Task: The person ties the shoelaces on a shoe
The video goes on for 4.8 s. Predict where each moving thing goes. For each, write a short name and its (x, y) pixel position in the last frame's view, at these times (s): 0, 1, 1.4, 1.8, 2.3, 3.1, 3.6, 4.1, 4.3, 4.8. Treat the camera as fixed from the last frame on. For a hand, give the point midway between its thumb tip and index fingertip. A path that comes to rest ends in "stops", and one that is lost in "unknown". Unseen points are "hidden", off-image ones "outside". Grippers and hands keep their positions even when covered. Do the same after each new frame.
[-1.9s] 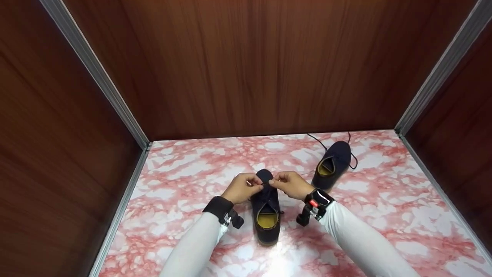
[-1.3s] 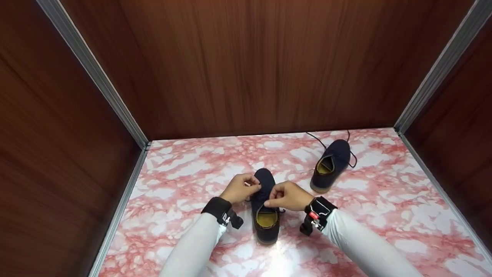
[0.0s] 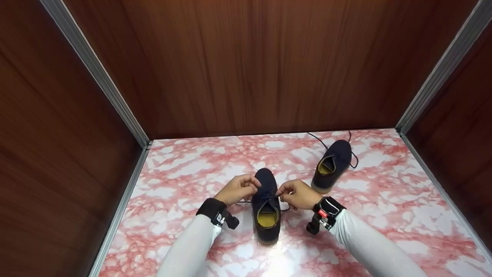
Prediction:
left hand: (262, 186) (264, 192) (265, 194) (265, 192) (266, 192) (267, 196) (267, 196) (267, 198) (267, 199) (263, 189)
right hand: (282, 196) (279, 192) (279, 193) (276, 190) (270, 191) (273, 194) stops

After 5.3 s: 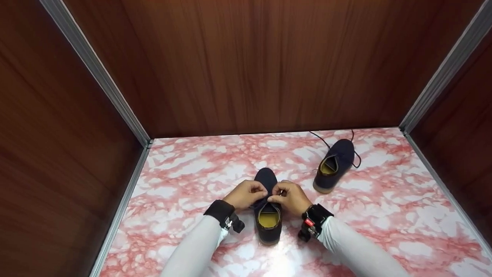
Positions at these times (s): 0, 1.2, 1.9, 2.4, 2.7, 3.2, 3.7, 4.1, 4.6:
left hand: (271, 192) (266, 190) (265, 190) (258, 187) (252, 190) (264, 186) (260, 189) (255, 188) (258, 191)
right hand: (275, 196) (281, 197) (278, 202) (287, 191) (293, 189) (289, 192) (293, 191) (295, 191) (298, 192)

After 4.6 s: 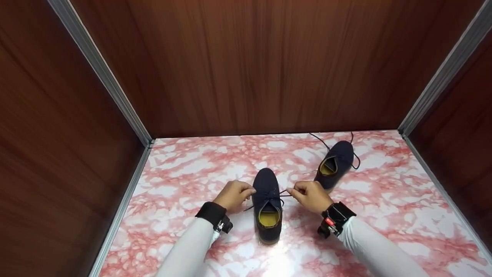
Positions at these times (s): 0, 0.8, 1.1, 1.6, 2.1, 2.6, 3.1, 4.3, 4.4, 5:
left hand: (258, 191) (254, 192) (253, 194) (253, 200) (254, 200) (254, 200) (254, 200) (246, 197) (246, 198) (257, 212)
right hand: (297, 192) (301, 191) (303, 191) (304, 195) (305, 196) (303, 199) (303, 199) (302, 191) (303, 192) (291, 207)

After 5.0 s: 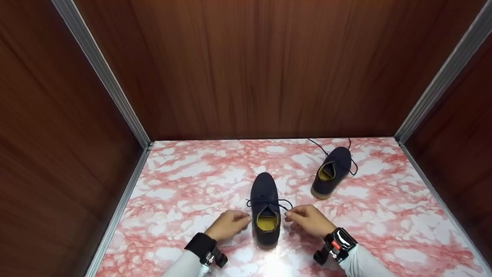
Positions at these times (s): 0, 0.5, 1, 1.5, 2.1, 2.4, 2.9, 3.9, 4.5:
navy shoe with yellow insole: (265, 210) (266, 210) (266, 210) (266, 207) (256, 177) (253, 169) (250, 165) (246, 160) (246, 159)
left hand: (255, 216) (261, 217) (263, 219) (263, 217) (253, 188) (249, 174) (245, 168) stops
right hand: (289, 212) (282, 219) (279, 220) (278, 218) (270, 186) (266, 173) (264, 168) (260, 171) (277, 169)

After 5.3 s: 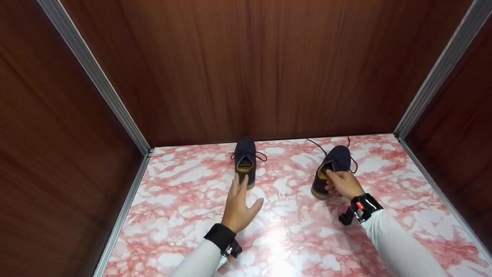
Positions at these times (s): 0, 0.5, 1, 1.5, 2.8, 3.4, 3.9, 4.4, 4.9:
navy shoe with yellow insole: (331, 170) (331, 170) (333, 171) (325, 177) (288, 207) (285, 220) stops
left hand: (258, 184) (274, 195) (287, 180) (298, 177) (287, 208) (285, 223) (284, 227) (284, 229) (274, 212)
right hand: (330, 174) (338, 176) (342, 180) (341, 185) (303, 216) (301, 227) (299, 231) (298, 232) (306, 212)

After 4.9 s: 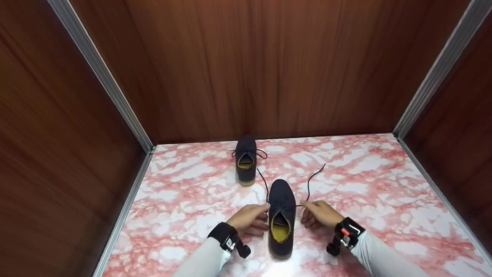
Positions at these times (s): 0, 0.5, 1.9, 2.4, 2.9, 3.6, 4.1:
left hand: (273, 207) (276, 201) (274, 198) (268, 190) (273, 186) (276, 178) (279, 165)
right hand: (305, 208) (303, 202) (306, 195) (311, 193) (310, 181) (311, 170) (314, 162)

